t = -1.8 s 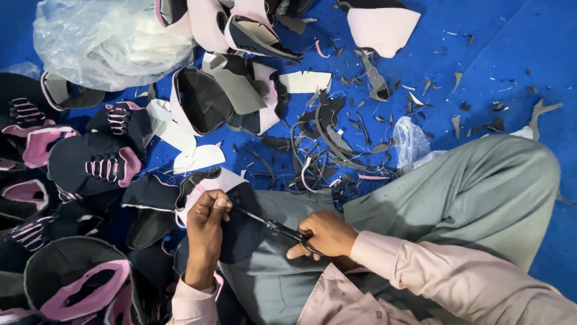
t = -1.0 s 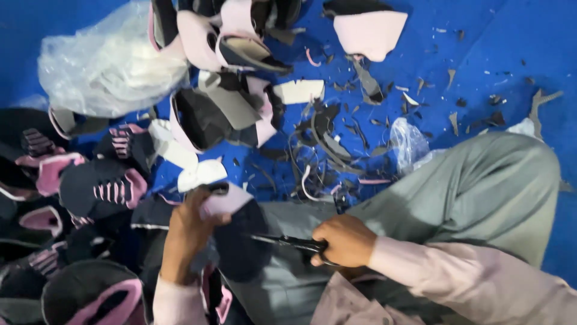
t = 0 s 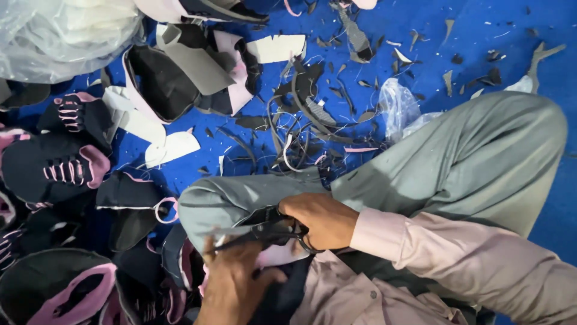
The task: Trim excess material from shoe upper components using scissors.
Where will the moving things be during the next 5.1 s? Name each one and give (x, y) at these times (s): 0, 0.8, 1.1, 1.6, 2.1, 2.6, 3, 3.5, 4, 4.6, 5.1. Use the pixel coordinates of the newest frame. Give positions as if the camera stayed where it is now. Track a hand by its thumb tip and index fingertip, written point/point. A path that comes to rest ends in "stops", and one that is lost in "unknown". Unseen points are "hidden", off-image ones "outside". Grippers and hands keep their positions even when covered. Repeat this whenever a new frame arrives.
black-handled metal scissors: (270, 231) (282, 280) (348, 268) outside (439, 323) (439, 321) (439, 320) (422, 315) (417, 314) (403, 308) (407, 309)
navy and pink shoe upper: (275, 262) outside (319, 319) (358, 324) (362, 323) (359, 323) (371, 324) (369, 323) (373, 323) stops
left hand: (286, 282)/(270, 238) outside (311, 320)/(274, 317) outside/(303, 324) outside/(307, 323) outside/(302, 319) outside/(309, 314) outside/(307, 310) outside/(312, 313) outside/(311, 311) outside/(314, 312)
right hand: (296, 251)/(290, 220) outside/(306, 313) (367, 314)/(372, 287) outside/(507, 317) outside/(510, 319) outside outside/(505, 320) outside/(481, 313) outside/(483, 311) outside/(459, 308) outside/(467, 304)

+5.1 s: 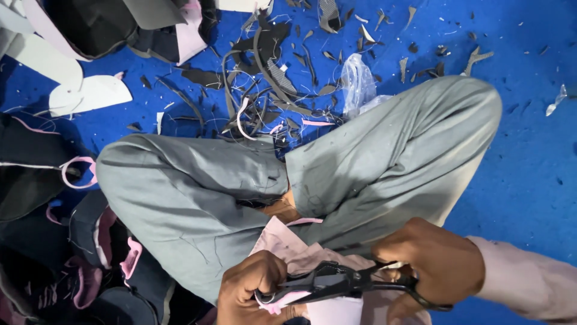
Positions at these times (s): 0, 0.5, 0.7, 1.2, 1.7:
black-handled metal scissors: (352, 283) (344, 281) (343, 282) (262, 222) (287, 179)
navy and pink shoe upper: (323, 301) (321, 301) (321, 301) (291, 269) (211, 240)
left hand: (306, 311)/(259, 294) (305, 303)/(255, 295) (309, 307)/(259, 293) (291, 283)/(234, 213) (229, 264)/(222, 230)
right hand: outside/(405, 273) (378, 315)/(394, 273) (374, 310)/(393, 276) (280, 268)/(282, 237) (251, 244)/(267, 232)

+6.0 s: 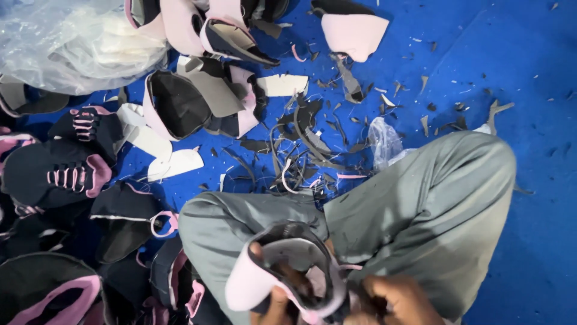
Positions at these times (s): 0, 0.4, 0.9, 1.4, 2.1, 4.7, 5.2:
black-handled metal scissors: (361, 302) (376, 224) (358, 152) (331, 200) (286, 223) (258, 320) (313, 188)
navy and pink shoe upper: (287, 275) (271, 278) (263, 287) (223, 303) (219, 317) hidden hidden
left hand: outside/(257, 296) (247, 278)/(245, 251) (243, 286)/(243, 268) (206, 307)/(202, 279) (208, 316)/(199, 294) unknown
right hand: (358, 313)/(373, 308) (341, 279)/(337, 249) (328, 214)/(341, 203) (331, 234)/(333, 223) (298, 266)/(304, 255) outside/(312, 314) (303, 229)/(301, 238)

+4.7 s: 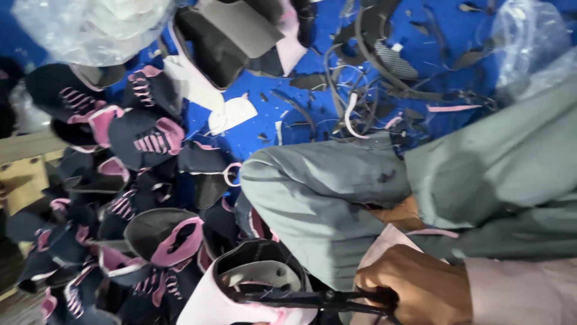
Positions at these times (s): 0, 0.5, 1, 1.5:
black-handled metal scissors: (325, 300) (379, 145) (404, 130) (415, 127)
navy and pink shoe upper: hidden hidden (315, 240) (327, 234)
right hand: (390, 311)/(386, 298) (367, 202)/(367, 210) (377, 205)/(385, 184) (383, 213)/(400, 194)

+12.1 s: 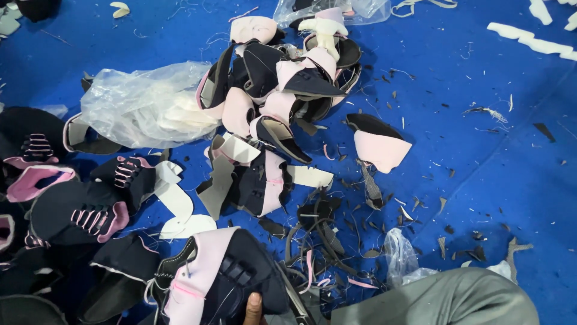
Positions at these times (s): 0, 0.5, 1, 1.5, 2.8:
black-handled metal scissors: hidden hidden (364, 268) (336, 267) (257, 279)
navy and pink shoe upper: (221, 280) (219, 276) (222, 281) (267, 294) (218, 304)
left hand: (258, 295)/(259, 298) (256, 298)/(251, 294) (254, 295)/(238, 272) outside/(237, 314) (194, 259)/(197, 246)

